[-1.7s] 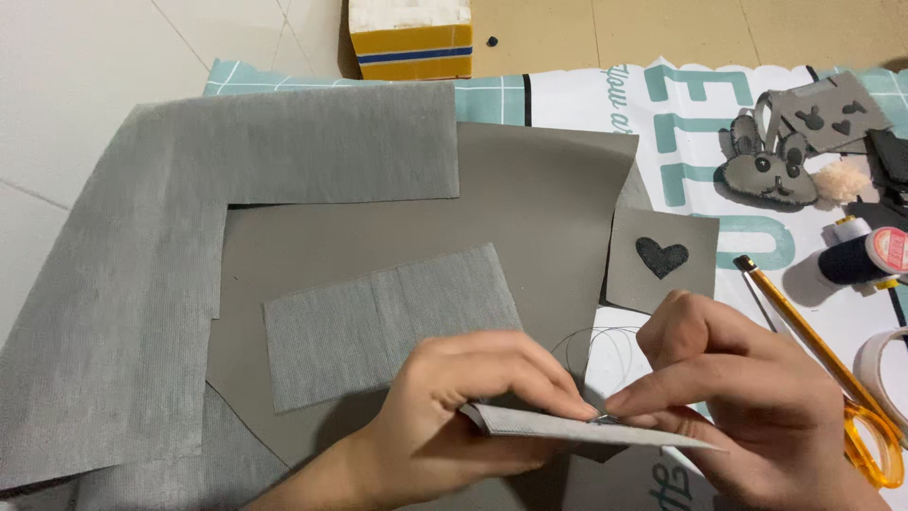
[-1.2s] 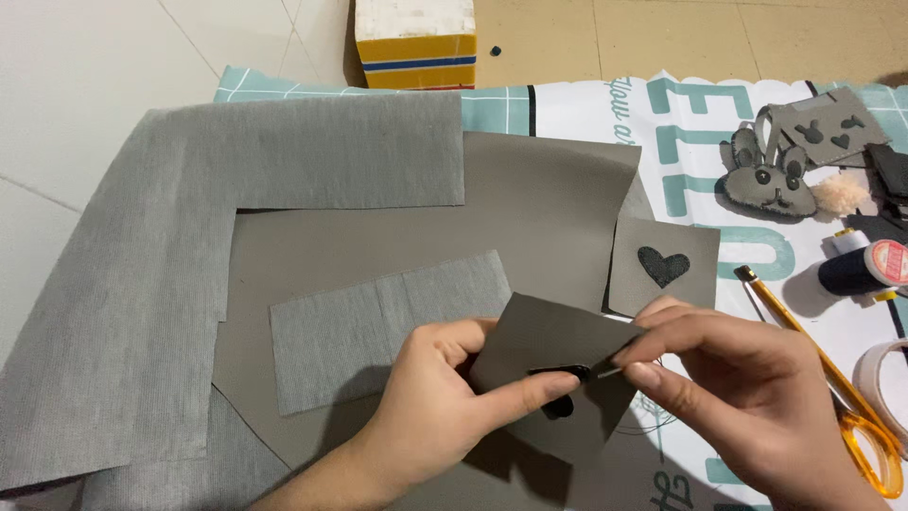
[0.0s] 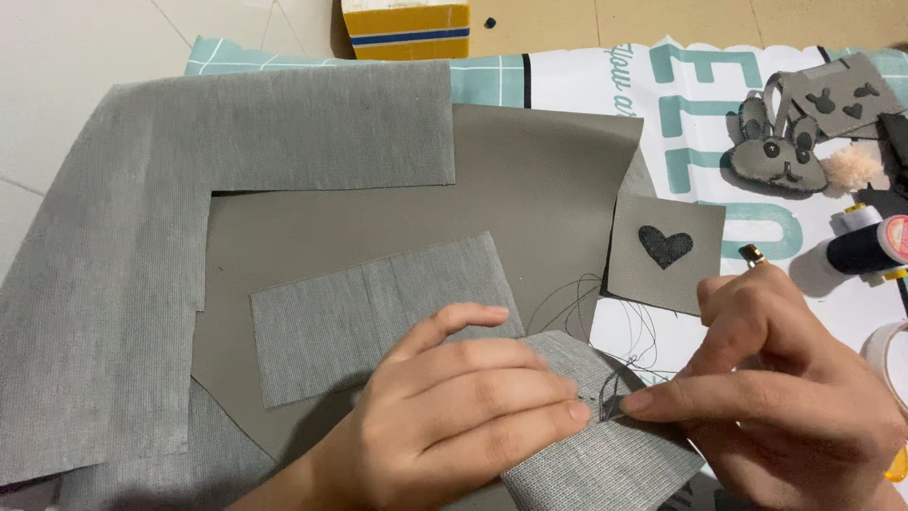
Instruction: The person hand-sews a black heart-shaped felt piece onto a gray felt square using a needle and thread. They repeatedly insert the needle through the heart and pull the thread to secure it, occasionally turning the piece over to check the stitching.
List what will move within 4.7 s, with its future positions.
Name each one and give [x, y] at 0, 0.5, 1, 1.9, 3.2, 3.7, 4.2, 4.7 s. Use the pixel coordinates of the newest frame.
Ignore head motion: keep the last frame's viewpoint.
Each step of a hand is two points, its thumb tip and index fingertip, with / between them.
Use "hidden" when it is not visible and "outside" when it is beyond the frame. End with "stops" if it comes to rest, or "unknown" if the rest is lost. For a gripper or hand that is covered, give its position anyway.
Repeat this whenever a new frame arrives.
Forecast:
gray felt square with partly sewn black heart: [596, 429] [596, 432] [604, 441] [612, 436] [578, 375] [534, 330] [542, 341] [536, 319]
sewing needle with black thread: [613, 412] [609, 413] hidden hidden hidden [570, 313] [591, 334] hidden
left hand: [556, 432]/[577, 418] [552, 425]/[573, 412] [569, 449]/[581, 418] [578, 427]/[590, 419] [561, 363]/[553, 371] [525, 321]/[519, 325] [539, 325]/[534, 325] [530, 309]/[523, 314]
right hand: [650, 421]/[639, 388] [662, 425]/[640, 392] [643, 418]/[634, 409] [635, 424]/[630, 416] [581, 373]/[581, 348] [587, 338]/[587, 309] [607, 341]/[613, 344] [858, 260]/[872, 266]

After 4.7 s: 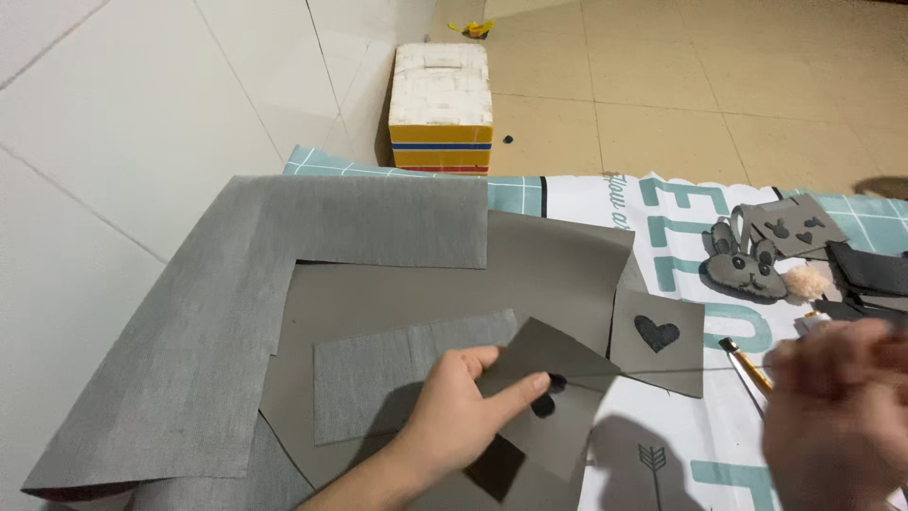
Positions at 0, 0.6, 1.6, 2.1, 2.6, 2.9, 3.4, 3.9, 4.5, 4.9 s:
gray felt square with partly sewn black heart: [546, 393] [538, 402] [521, 363] [529, 374] [551, 406] [559, 417] [559, 418] [561, 420] [561, 427] [581, 428]
sewing needle with black thread: hidden hidden [781, 324] [695, 366] [613, 407] [581, 420] [587, 422] [586, 424] [586, 425] [585, 418]
left hand: [542, 382]/[535, 388] [537, 390]/[528, 399] [515, 354]/[507, 368] [525, 361]/[518, 377] [544, 405]/[526, 418] [550, 403]/[538, 425] [553, 406]/[539, 431] [557, 415]/[549, 430] [556, 415]/[552, 430] [545, 441]/[567, 405]
right hand: [827, 361]/[837, 367] [572, 427]/[574, 366] [786, 338]/[785, 351] [778, 320]/[843, 274] [661, 400]/[665, 383] [614, 461]/[609, 439] [619, 465]/[615, 447] [622, 466]/[611, 446] [620, 467]/[611, 452] [620, 478]/[611, 458]

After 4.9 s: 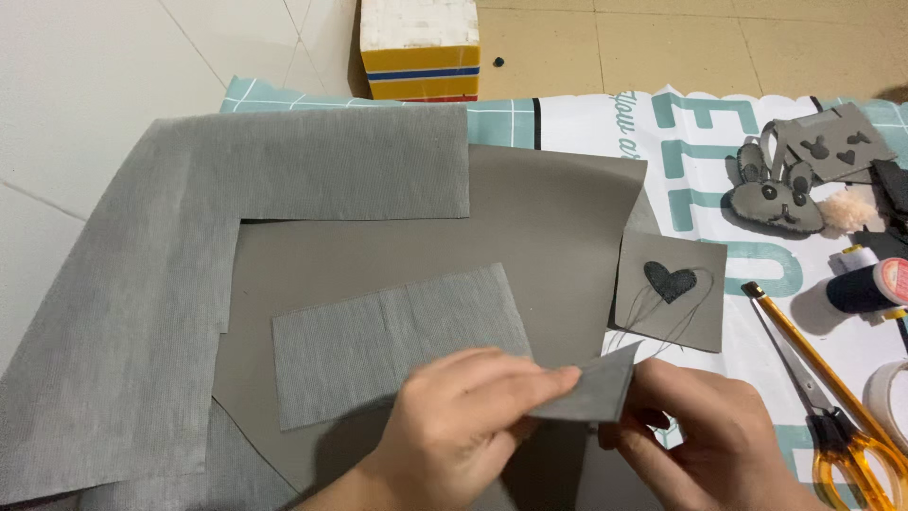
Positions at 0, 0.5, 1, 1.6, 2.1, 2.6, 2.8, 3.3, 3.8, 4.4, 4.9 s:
gray felt square with partly sewn black heart: [582, 393] [585, 381] [592, 384] [570, 370] [580, 382] [573, 385] [559, 376] [574, 388] [581, 397] [563, 380] [573, 393]
sewing needle with black thread: [585, 369] [584, 359] [583, 350] [552, 334] [552, 337] [552, 339] [552, 341] [554, 347] [564, 361] [552, 344] hidden
left hand: [542, 406]/[566, 369] [531, 399]/[562, 361] [556, 384]/[576, 369] [538, 375]/[546, 349] [556, 391]/[552, 365] [541, 381]/[542, 367] [545, 393]/[546, 365] [552, 399]/[553, 372] [552, 400]/[549, 380] [546, 397]/[546, 370] [554, 407]/[552, 381]
right hand: [622, 429]/[613, 410] [623, 405]/[605, 352] [625, 409]/[600, 359] [604, 375]/[601, 343] [612, 396]/[621, 384] [619, 399]/[605, 384] [617, 386]/[616, 383] [620, 396]/[610, 381] [620, 416]/[611, 388] [612, 393]/[611, 389] [611, 407]/[609, 382]

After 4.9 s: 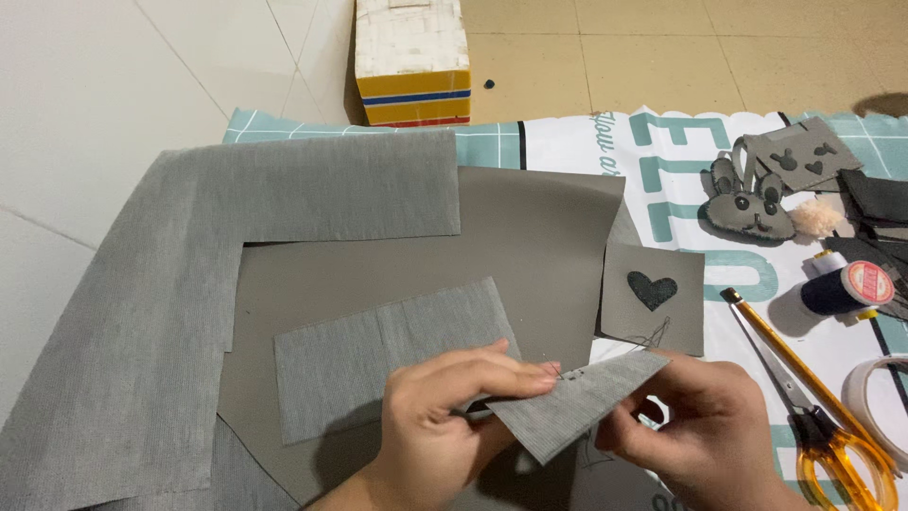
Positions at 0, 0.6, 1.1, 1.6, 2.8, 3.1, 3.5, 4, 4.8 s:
gray felt square with partly sewn black heart: [565, 400] [550, 384] [548, 376] [534, 356] [575, 424] [588, 450] [578, 427] stops
sewing needle with black thread: hidden hidden [526, 344] [512, 322] [580, 390] [598, 404] [655, 304] [745, 313] hidden
left hand: [547, 415]/[544, 389] [537, 404]/[531, 375] [497, 367]/[513, 367] [487, 352]/[501, 347] [557, 433]/[567, 411] [553, 459]/[579, 436] [554, 399]/[542, 395] [545, 395]/[550, 378] [556, 406]/[551, 397]
right hand: [605, 415]/[602, 391] [599, 401]/[613, 390] [611, 385]/[622, 380] [660, 357]/[720, 394] [597, 373]/[586, 382] [604, 398]/[606, 393] [686, 292]/[674, 299] [803, 271]/[829, 284] [626, 338]/[622, 336]

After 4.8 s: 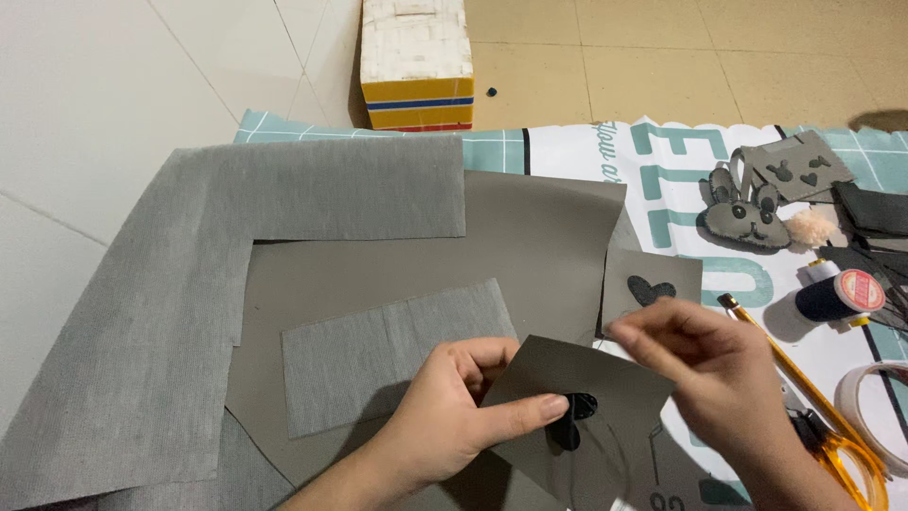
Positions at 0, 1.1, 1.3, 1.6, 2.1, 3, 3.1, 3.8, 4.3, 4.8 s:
gray felt square with partly sewn black heart: [575, 422] [579, 430] [577, 423] [579, 426] [580, 427] [579, 427] [581, 426] [556, 375] [557, 389] [551, 375]
left hand: [557, 406]/[551, 397] [553, 416]/[544, 407] [555, 407]/[547, 398] [559, 409]/[549, 401] [565, 413]/[552, 408] [563, 416]/[550, 411] [565, 413]/[552, 408] [558, 401]/[547, 356] [555, 412]/[548, 363] [551, 393]/[544, 362]
right hand: [625, 342]/[620, 340] [729, 269]/[736, 271] [708, 288]/[732, 258] [607, 408]/[602, 384] [601, 388]/[598, 353] [589, 344]/[594, 333] [593, 344]/[591, 321] [589, 356]/[575, 347] [565, 374]/[562, 365] [586, 366]/[575, 347]

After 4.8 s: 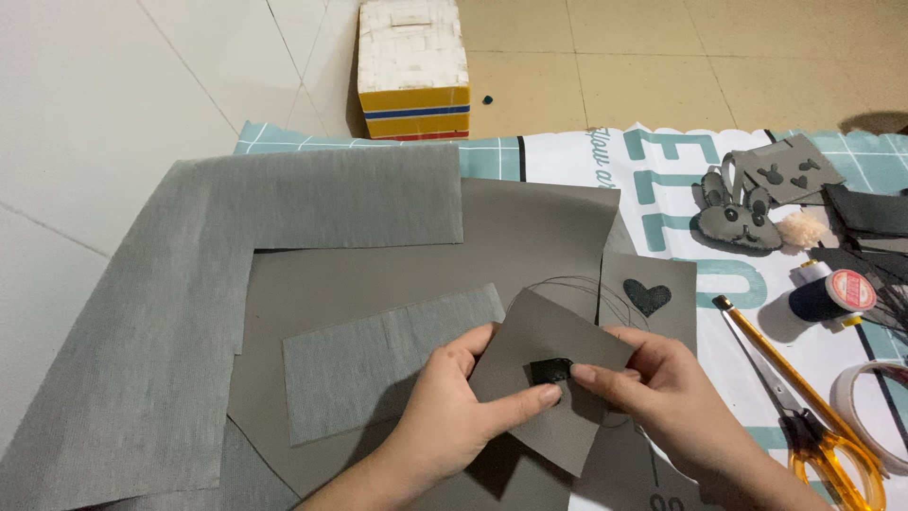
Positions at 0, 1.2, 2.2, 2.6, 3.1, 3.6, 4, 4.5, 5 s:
gray felt square with partly sewn black heart: [550, 379] [563, 405] [579, 429] [576, 427] [579, 452] [589, 448] [589, 437] [593, 440] [582, 427]
sewing needle with black thread: hidden [666, 346] [592, 420] [590, 408] [589, 427] hidden hidden hidden [629, 404]
left hand: [550, 397]/[543, 366] [536, 405]/[546, 387] [539, 446]/[559, 419] [536, 448]/[557, 411] [537, 453]/[546, 408] [556, 431]/[567, 415] [557, 422]/[561, 419] [559, 427]/[558, 424] [561, 454]/[566, 415]
right hand: [585, 369]/[574, 351] [678, 334]/[672, 322] [632, 426]/[620, 404] [637, 421]/[619, 399] [625, 432]/[612, 412] [613, 437]/[601, 421] [616, 426]/[582, 372] [622, 425]/[590, 379] [641, 398]/[636, 394]

